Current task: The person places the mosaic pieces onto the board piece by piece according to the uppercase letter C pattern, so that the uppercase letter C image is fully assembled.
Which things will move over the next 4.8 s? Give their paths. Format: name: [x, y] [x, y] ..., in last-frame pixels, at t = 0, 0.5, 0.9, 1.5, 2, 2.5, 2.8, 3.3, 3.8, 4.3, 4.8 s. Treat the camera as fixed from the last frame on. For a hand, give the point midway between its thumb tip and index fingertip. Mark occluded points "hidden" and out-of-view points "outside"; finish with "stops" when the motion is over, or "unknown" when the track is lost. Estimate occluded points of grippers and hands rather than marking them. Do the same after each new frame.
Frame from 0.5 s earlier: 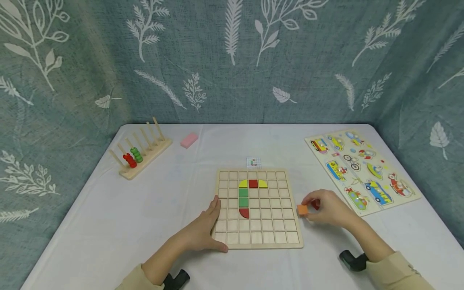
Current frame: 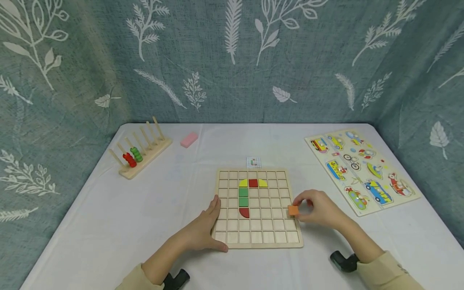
orange square mosaic piece: [294, 210] [283, 210] [275, 211] [261, 212] [255, 212] stops
right hand: [284, 210] [274, 211] [265, 211] [252, 211] [248, 212] [247, 213] [247, 212] [248, 211] [257, 208] [275, 203] [293, 201]

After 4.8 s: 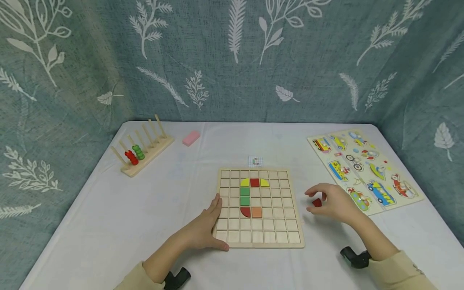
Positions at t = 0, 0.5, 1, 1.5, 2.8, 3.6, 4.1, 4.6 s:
red quarter-circle mosaic piece: [318, 203] [318, 203] [318, 203] [317, 202] [302, 203] [285, 206] [277, 208] [270, 209]
right hand: [295, 201] [302, 201] [303, 203] [303, 203] [290, 204] [272, 207] [264, 209] [257, 211]

